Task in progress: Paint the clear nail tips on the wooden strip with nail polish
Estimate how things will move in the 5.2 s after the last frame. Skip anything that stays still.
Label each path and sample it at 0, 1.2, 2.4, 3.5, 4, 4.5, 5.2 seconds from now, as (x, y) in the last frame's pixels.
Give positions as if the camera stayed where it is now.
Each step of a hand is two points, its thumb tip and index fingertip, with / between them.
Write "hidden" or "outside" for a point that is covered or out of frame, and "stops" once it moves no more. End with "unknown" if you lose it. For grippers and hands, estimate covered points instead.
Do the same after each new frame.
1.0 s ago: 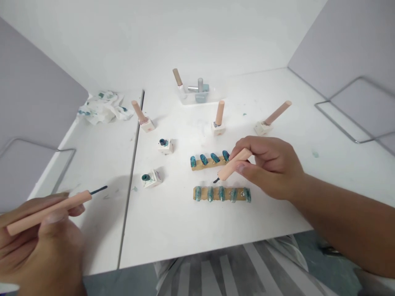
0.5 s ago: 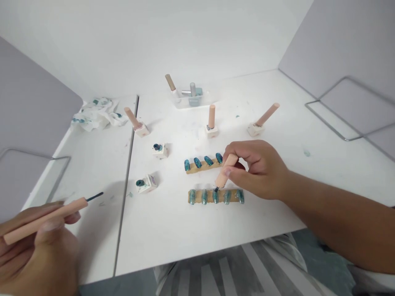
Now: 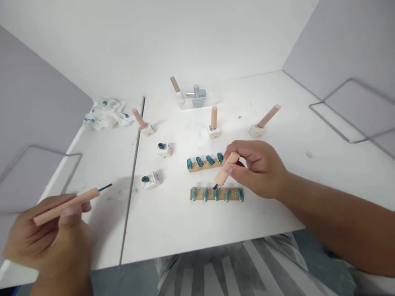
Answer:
peach nail polish brush cap: hidden (139, 130) (152, 137) (156, 138) stops
peach nail polish brush cap: (226, 169) (227, 171) (226, 172) (129, 174) (131, 173) stops
right hand: (227, 166)/(233, 176) (232, 167)/(232, 172) (230, 170)/(228, 173) (134, 172)/(143, 178) (133, 171)/(143, 176) (138, 175)/(148, 178) (241, 150)/(232, 140)

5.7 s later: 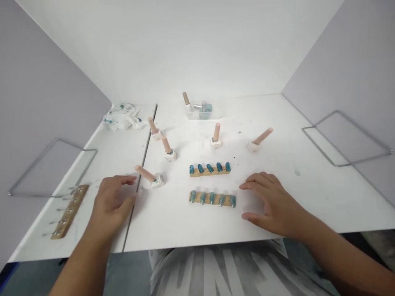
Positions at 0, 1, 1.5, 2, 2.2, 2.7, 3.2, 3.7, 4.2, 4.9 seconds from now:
wooden strip with light teal nail tips: (212, 199) (212, 199) (213, 193) (210, 186) (210, 186) (210, 186) (210, 184) (210, 185) (212, 192) (212, 192)
wooden strip with dark teal nail tips: (210, 170) (210, 170) (210, 170) (210, 170) (210, 170) (210, 170) (210, 171) (211, 172) (212, 179) (211, 180)
left hand: (132, 193)/(135, 181) (126, 233)/(126, 227) (194, 200)/(190, 195) (191, 191)/(184, 188) (191, 189)/(183, 179) (190, 189)/(186, 172) (191, 188)/(189, 174) (192, 189)/(191, 177) (192, 199)/(189, 191) (196, 202)/(191, 186)
right hand: (244, 211)/(241, 192) (238, 194)/(234, 191) (235, 191)/(231, 186) (235, 187)/(238, 180) (234, 187)/(234, 172) (232, 187)/(227, 169) (231, 186)/(227, 171) (231, 185)/(228, 173) (235, 189)/(234, 180) (234, 191)/(228, 179)

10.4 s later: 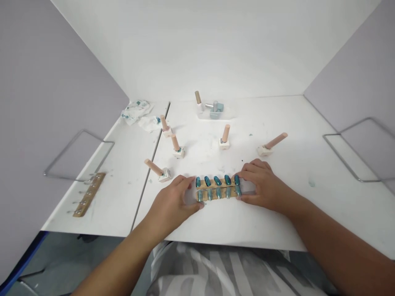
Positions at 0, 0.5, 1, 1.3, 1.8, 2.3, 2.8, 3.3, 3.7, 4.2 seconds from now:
wooden strip with light teal nail tips: (218, 193) (219, 195) (228, 206) (230, 209) (228, 202) (224, 200) (225, 203) (230, 208) (236, 209) (240, 213)
wooden strip with dark teal nail tips: (217, 182) (218, 184) (225, 190) (227, 193) (226, 188) (223, 190) (223, 192) (228, 193) (233, 192) (237, 195)
left hand: (200, 203)/(196, 180) (199, 202)/(197, 191) (199, 214)/(198, 195) (200, 217)/(201, 197) (203, 210)/(200, 195) (206, 209)/(203, 191) (208, 206)/(207, 193) (204, 209)/(210, 189) (207, 213)/(211, 187) (208, 217)/(214, 188)
right hand: (240, 194)/(237, 183) (241, 195)/(239, 184) (252, 213)/(249, 192) (256, 221)/(254, 197) (249, 214)/(251, 191) (244, 208)/(242, 188) (244, 207)/(241, 190) (250, 211)/(250, 191) (252, 218)/(253, 190) (253, 221)/(251, 186)

